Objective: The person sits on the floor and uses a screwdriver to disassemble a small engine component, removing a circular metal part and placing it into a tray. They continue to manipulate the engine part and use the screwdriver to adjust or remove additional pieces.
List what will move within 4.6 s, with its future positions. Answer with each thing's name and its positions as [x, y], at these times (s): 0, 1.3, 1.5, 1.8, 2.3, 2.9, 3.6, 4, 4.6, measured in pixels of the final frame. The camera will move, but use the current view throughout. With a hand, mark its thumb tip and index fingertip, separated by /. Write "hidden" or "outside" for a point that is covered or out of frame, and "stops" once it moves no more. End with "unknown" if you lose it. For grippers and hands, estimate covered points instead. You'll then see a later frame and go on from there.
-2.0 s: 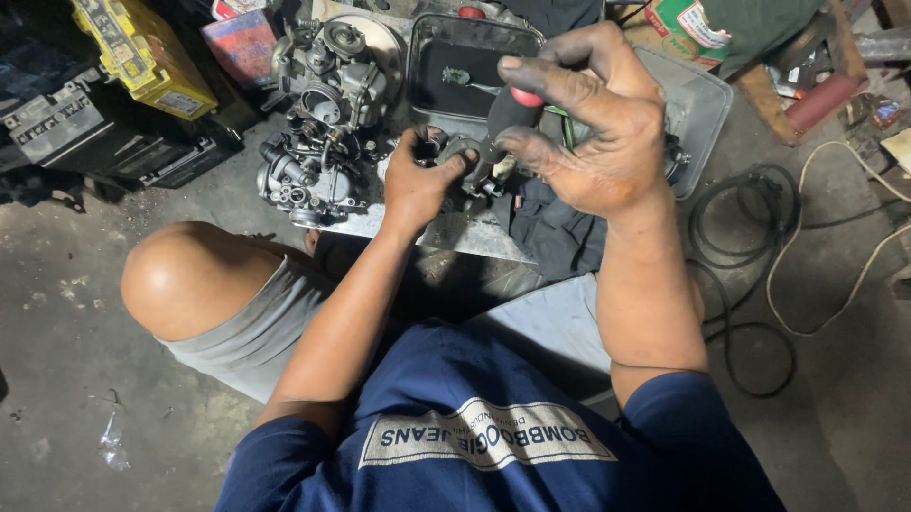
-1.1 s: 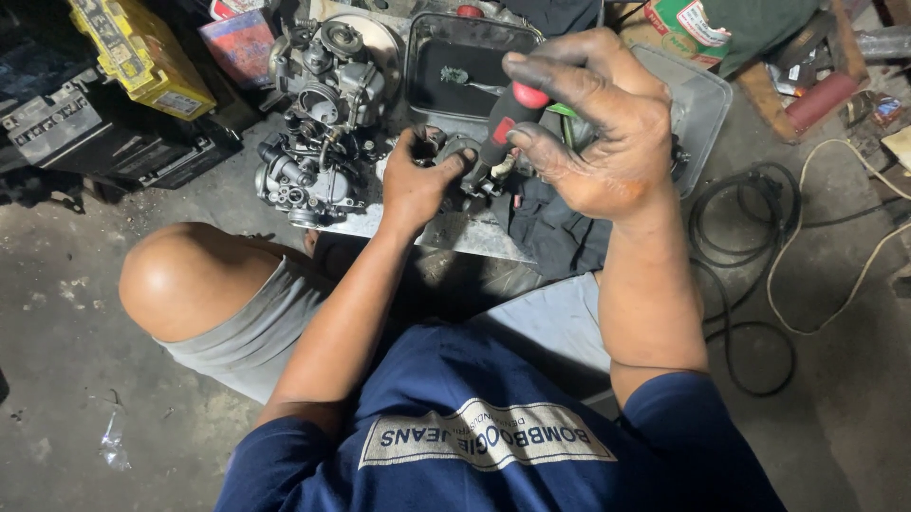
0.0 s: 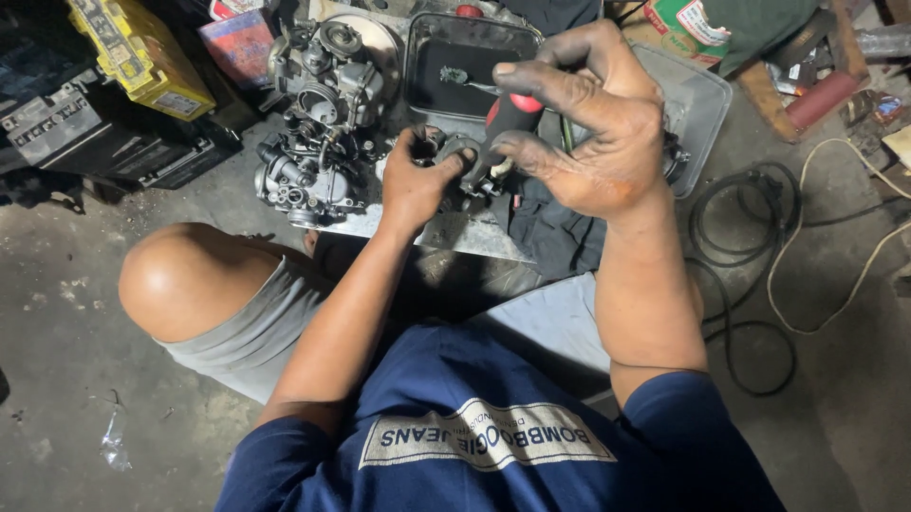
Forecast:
red and black screwdriver: [504, 131] [507, 121] [502, 124] [504, 119] [507, 120] [514, 121] [524, 115] stops
right hand: [488, 146]/[505, 78] [526, 127]/[519, 37] [482, 155]/[497, 61] [519, 139]/[507, 49] [521, 142]/[505, 65] [496, 144]/[510, 69] [527, 134]/[529, 54] [518, 139]/[527, 59] [543, 143]/[529, 61]

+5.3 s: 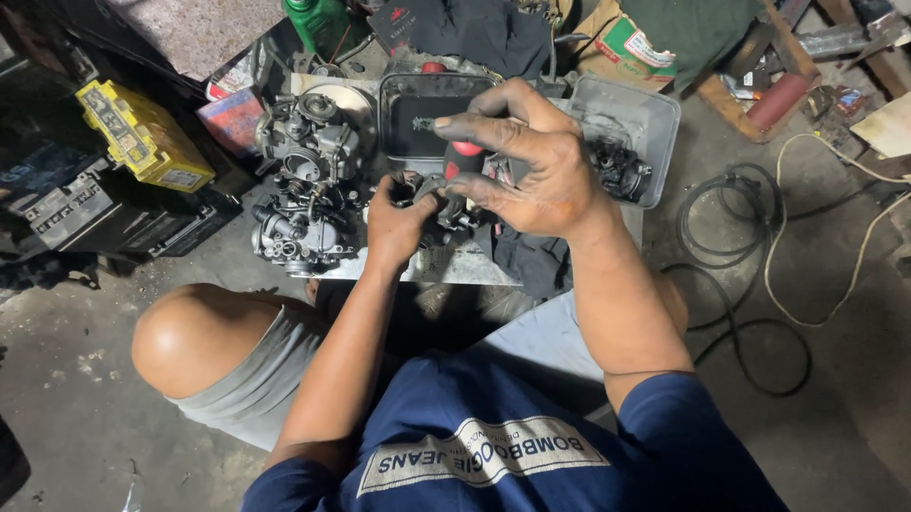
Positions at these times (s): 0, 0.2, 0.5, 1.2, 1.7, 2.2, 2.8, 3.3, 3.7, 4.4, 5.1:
red and black screwdriver: [461, 168] [465, 163] [465, 167] [463, 169] [464, 159] [484, 125] [460, 124] [458, 123] [484, 138] [491, 192] [497, 202]
right hand: [451, 188]/[443, 127] [474, 182]/[451, 112] [457, 187]/[447, 122] [459, 197]/[441, 124] [458, 190]/[446, 124] [466, 171]/[461, 122] [444, 158]/[443, 127] [446, 159]/[447, 118] [496, 173]/[506, 134] [502, 211]/[508, 185] [439, 228]/[459, 226]

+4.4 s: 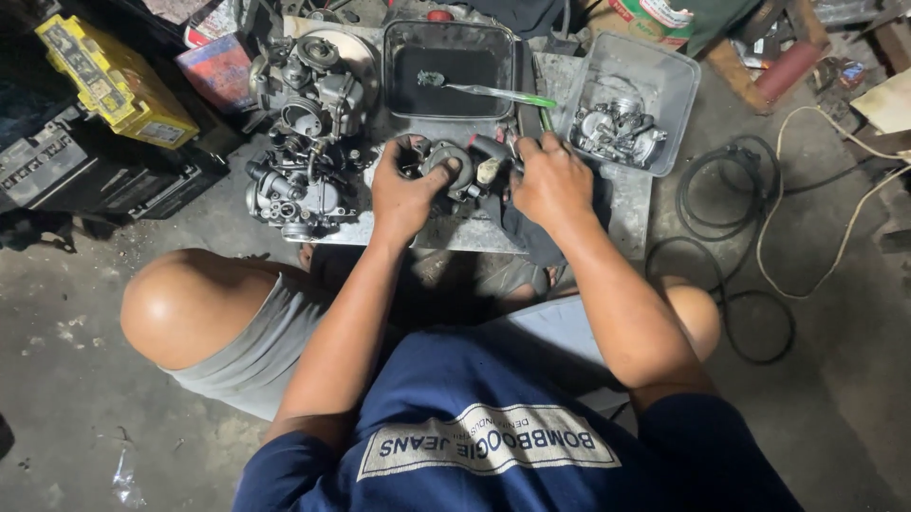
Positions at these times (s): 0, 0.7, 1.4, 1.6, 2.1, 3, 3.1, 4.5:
right hand: [515, 178]/[523, 150] [453, 194]/[475, 193] [452, 193]/[467, 191] [451, 196]/[467, 191] [452, 194]/[470, 193] [456, 194]/[468, 193] [451, 193]/[467, 191] [452, 200]/[467, 182]

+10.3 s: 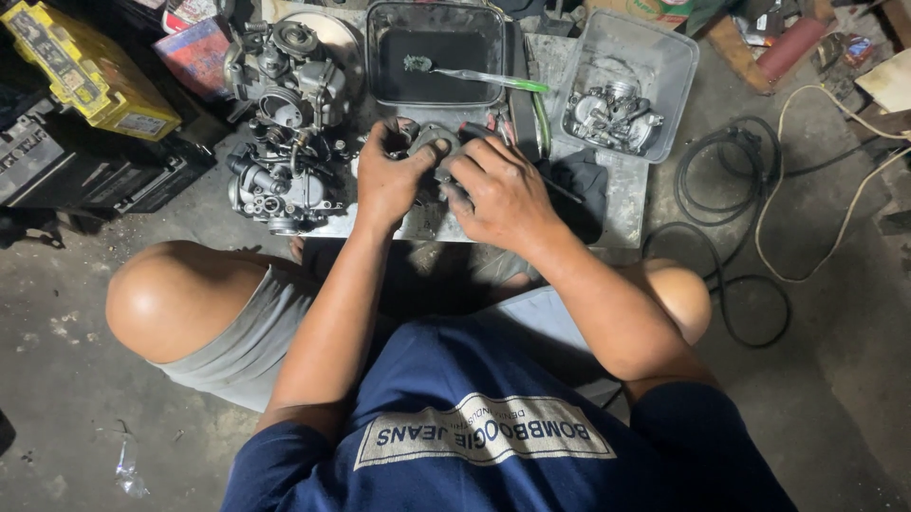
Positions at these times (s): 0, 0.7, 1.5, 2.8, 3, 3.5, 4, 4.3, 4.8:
round metal carburetor cap: [436, 146] [436, 146] [436, 146] [436, 146] [436, 146] [436, 146] [436, 146] [438, 175] [448, 165]
small metal carburetor body: [428, 154] [428, 153] [436, 176] stops
left hand: [439, 145]/[409, 132] [437, 145]/[408, 131] [441, 180]/[415, 147] [439, 182]/[413, 149] [440, 182]/[414, 148] [442, 181]/[416, 149] [446, 174]/[415, 147] [446, 170]/[413, 149] [418, 154]/[410, 144]
right hand: [444, 187]/[447, 171] [456, 175]/[447, 161] [490, 146]/[486, 132] [482, 143]/[475, 135] [494, 145]/[477, 132] [486, 143]/[483, 133] [450, 193]/[459, 147] [438, 202]/[449, 149] [438, 187]/[450, 137]

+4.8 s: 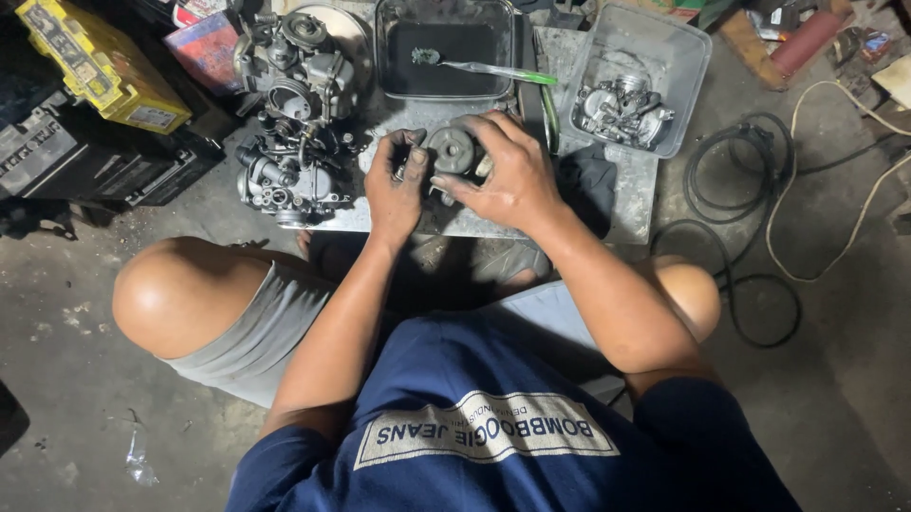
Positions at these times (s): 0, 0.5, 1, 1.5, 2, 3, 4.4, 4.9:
round metal carburetor cap: [453, 149] [483, 119] [501, 102] [479, 119] [471, 101] [472, 28] [449, 43] [449, 43]
left hand: [423, 144]/[415, 135] [428, 150]/[417, 140] [425, 155]/[414, 144] [409, 159]/[404, 150] [414, 161]/[406, 156] [418, 158]/[409, 147] [419, 153]/[408, 147] [419, 148]/[411, 146]
right hand: [442, 178]/[455, 128] [482, 139]/[483, 106] [494, 121]/[511, 88] [476, 146]/[487, 101] [478, 118]/[475, 84] [494, 19]/[497, 6] [482, 23]/[490, 10] [446, 166]/[437, 127]

